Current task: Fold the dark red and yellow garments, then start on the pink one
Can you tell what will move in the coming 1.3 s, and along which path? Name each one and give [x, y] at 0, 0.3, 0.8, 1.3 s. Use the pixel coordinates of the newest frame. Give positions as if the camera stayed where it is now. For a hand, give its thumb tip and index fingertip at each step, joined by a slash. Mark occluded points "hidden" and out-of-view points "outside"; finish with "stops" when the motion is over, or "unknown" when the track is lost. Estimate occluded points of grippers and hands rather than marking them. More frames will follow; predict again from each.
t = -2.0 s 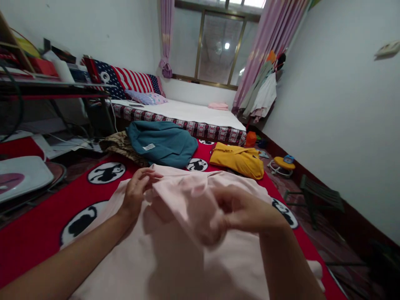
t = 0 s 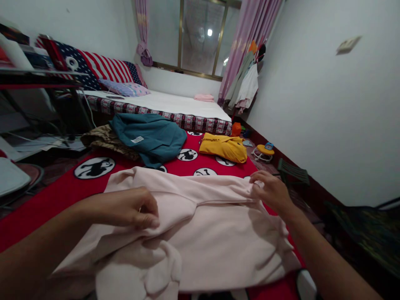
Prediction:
left hand: [162, 219]/[154, 220] [183, 188]/[185, 190] [186, 196]/[179, 201] [176, 192]/[166, 200]
right hand: [254, 184]/[250, 184] [251, 185]/[255, 180] [211, 177]/[212, 175] [212, 172]/[213, 173]

